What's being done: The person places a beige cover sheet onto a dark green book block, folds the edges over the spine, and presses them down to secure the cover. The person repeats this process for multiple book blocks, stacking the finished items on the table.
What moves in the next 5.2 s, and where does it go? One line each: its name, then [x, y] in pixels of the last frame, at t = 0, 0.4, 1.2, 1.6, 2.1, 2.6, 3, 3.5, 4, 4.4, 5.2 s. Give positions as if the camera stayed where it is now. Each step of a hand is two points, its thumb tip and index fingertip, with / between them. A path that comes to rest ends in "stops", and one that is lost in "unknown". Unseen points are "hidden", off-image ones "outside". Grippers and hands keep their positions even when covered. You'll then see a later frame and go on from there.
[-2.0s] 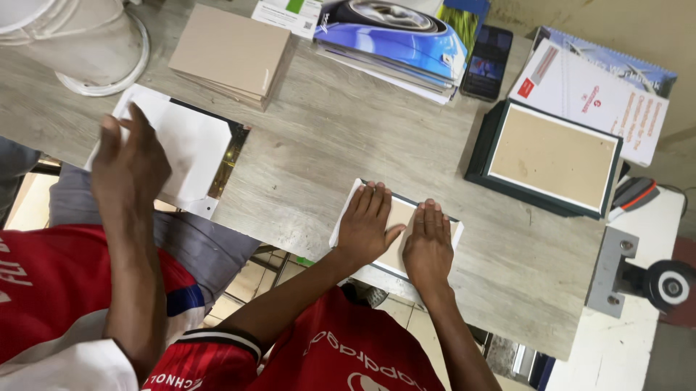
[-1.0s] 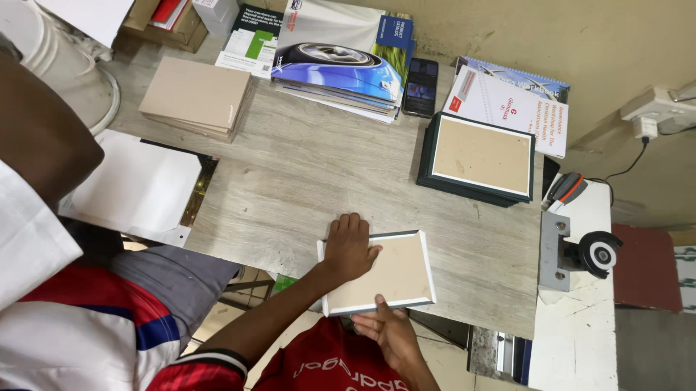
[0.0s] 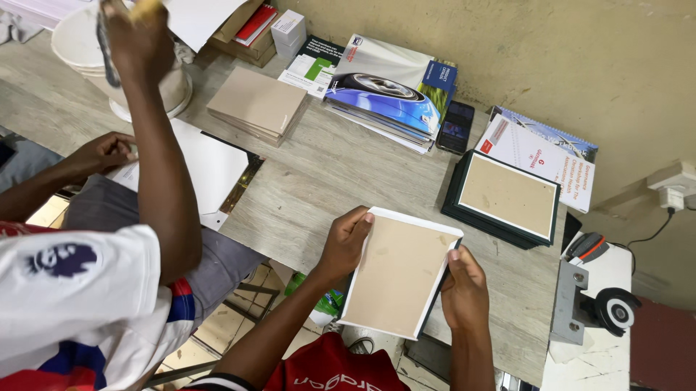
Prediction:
beige board with dark green cover wrap: [399, 273] [411, 272] [394, 262] [398, 260] [402, 265] [428, 272] [441, 284] [442, 285] [449, 283] [443, 285] [434, 281]
left hand: [371, 214]/[361, 236] [369, 227]/[372, 242] [351, 206]/[358, 223] [356, 218]/[360, 234] [358, 232]/[361, 246] [421, 232]/[420, 205] [426, 235]/[415, 242] [430, 230]/[423, 239] [425, 234]/[423, 242] [421, 233]/[429, 231] [415, 226]/[416, 233]
right hand: [452, 251]/[444, 238] [466, 221]/[442, 248] [440, 228]/[416, 251] [443, 220]/[429, 227] [448, 223]/[439, 240] [434, 232]/[421, 244] [437, 242]/[426, 254] [434, 238]/[423, 248] [432, 241]/[424, 249] [432, 236]/[422, 244] [426, 237]/[416, 245]

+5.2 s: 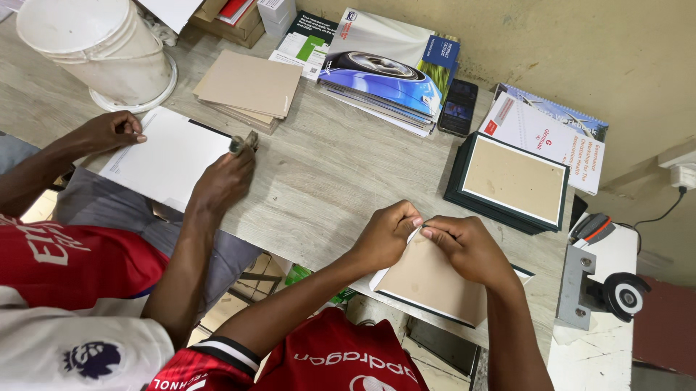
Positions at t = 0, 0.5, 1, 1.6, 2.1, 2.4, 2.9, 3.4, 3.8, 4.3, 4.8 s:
beige board with dark green cover wrap: [437, 275] [440, 276] [442, 276] [423, 245] [408, 255] [399, 252] [391, 252] [372, 251] [356, 238] [345, 256] [341, 258]
left hand: [416, 217]/[418, 224] [423, 224]/[425, 228] [431, 224]/[429, 228] [381, 237]/[385, 251] [369, 222]/[378, 236] [363, 217]/[373, 230] [357, 223]/[362, 241] [367, 217]/[363, 240] [356, 219]/[350, 234] [341, 205]/[343, 228] [339, 205]/[337, 233]
right hand: [428, 229]/[418, 237] [435, 233]/[424, 239] [439, 235]/[427, 240] [473, 222]/[467, 214] [477, 215]/[465, 224] [469, 212]/[461, 229] [463, 208]/[454, 225] [388, 230]/[379, 199] [353, 221]/[352, 218] [340, 204]/[350, 209] [350, 208]/[347, 213]

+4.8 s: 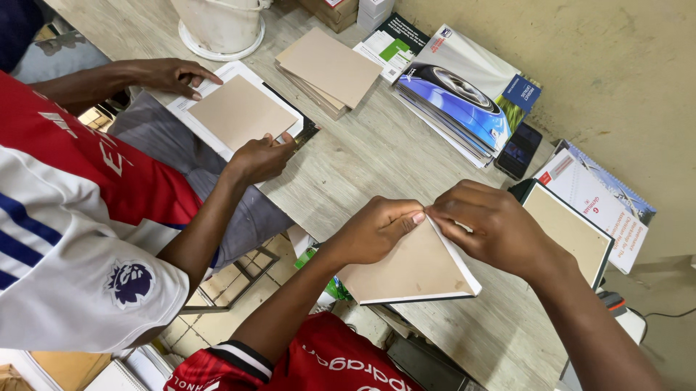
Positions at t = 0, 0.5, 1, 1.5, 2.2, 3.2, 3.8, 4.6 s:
beige board with dark green cover wrap: [407, 261] [408, 256] [412, 250] [409, 254] [406, 250] [399, 266] [403, 266] [411, 247]
left hand: [416, 210]/[406, 236] [418, 199]/[419, 224] [424, 203]/[410, 227] [420, 203]/[403, 228] [393, 194]/[394, 206] [391, 203]/[395, 210] [397, 203]/[399, 209] [402, 207]/[407, 192]
right hand: [433, 217]/[428, 221] [422, 222]/[420, 214] [431, 212]/[430, 183] [428, 216]/[426, 187] [494, 204]/[491, 189] [457, 244]/[451, 242] [455, 240]/[453, 236] [462, 218]/[458, 216]

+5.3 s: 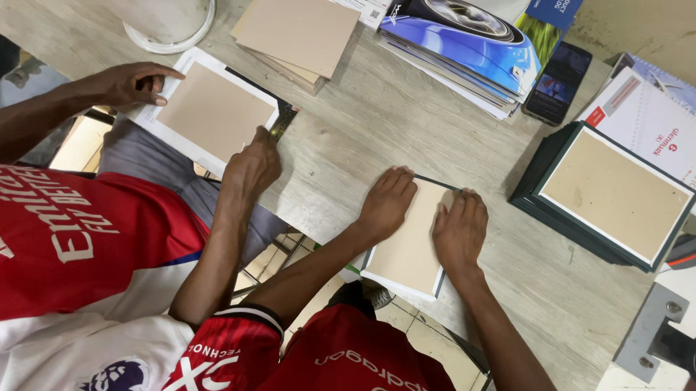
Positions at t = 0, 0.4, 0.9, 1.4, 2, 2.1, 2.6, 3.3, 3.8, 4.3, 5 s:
beige board with dark green cover wrap: [411, 236] [411, 235] [415, 233] [412, 236] [408, 241] [408, 240] [408, 240] [413, 242] [409, 240] [406, 244] [431, 266]
left hand: [409, 193]/[413, 189] [427, 208]/[436, 184] [432, 206]/[436, 189] [428, 207]/[428, 194] [430, 217]/[433, 191] [429, 214]/[432, 188] [431, 217]/[417, 181] [430, 216]/[428, 189] [431, 214]/[417, 184] [418, 211]/[407, 192] [457, 208]/[439, 221]
right hand: [443, 203]/[457, 192] [428, 201]/[447, 191] [429, 203]/[440, 186] [428, 203]/[439, 181] [433, 212]/[446, 198] [433, 210]/[446, 196] [447, 211]/[455, 199] [452, 215]/[460, 198] [457, 225]/[461, 213] [465, 232]/[458, 231] [450, 236]/[462, 257]

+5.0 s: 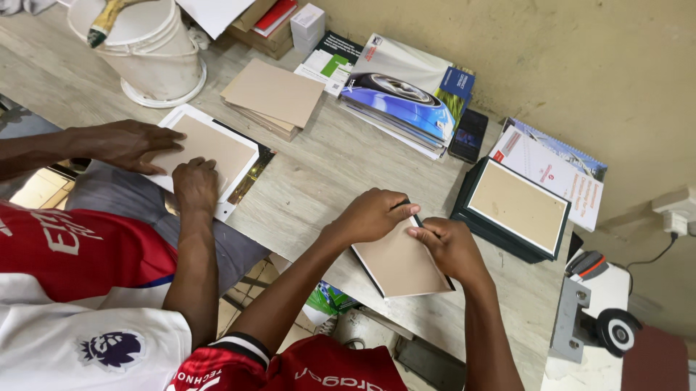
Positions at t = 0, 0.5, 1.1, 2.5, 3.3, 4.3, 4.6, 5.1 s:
beige board with dark green cover wrap: [400, 256] [415, 207] [410, 247] [442, 307] [446, 310] [401, 278] [394, 277] [385, 280]
left hand: [414, 205]/[402, 220] [345, 188]/[351, 199] [387, 229]/[386, 243] [430, 246]/[430, 247] [429, 246]/[427, 253] [366, 241]/[369, 261] [358, 237]/[367, 254] [360, 239]/[364, 259]
right hand: [412, 231]/[422, 247] [449, 242]/[440, 228] [442, 243]/[435, 227] [444, 254]/[429, 255] [443, 261]/[429, 263] [465, 245]/[452, 247] [460, 247]/[446, 249] [453, 247]/[444, 262]

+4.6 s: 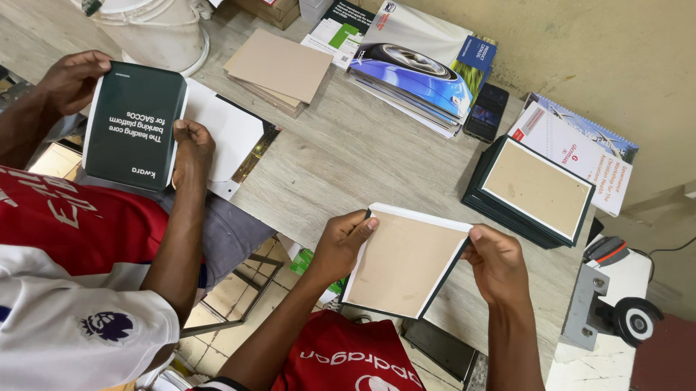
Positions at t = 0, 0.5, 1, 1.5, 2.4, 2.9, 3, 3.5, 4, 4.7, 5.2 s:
beige board with dark green cover wrap: [405, 262] [394, 264] [382, 260] [376, 261] [373, 261] [369, 254] [369, 248] [371, 243] [374, 248] [375, 244] [380, 254]
left hand: [368, 219]/[376, 237] [370, 222]/[373, 242] [385, 225]/[381, 246] [378, 218]/[373, 240] [376, 213]/[379, 226] [368, 192]/[369, 213] [369, 194]/[365, 215] [365, 198]/[362, 216] [365, 200]/[362, 219] [347, 195]/[355, 208] [357, 203]/[365, 210]
right hand: [475, 232]/[459, 234] [468, 232]/[457, 247] [387, 227]/[384, 222] [377, 213]/[389, 219] [384, 213]/[390, 217] [376, 219]/[374, 205] [374, 213]/[372, 197] [385, 212]/[381, 180] [382, 213]/[378, 184] [440, 226]/[429, 225] [436, 227]/[426, 228]

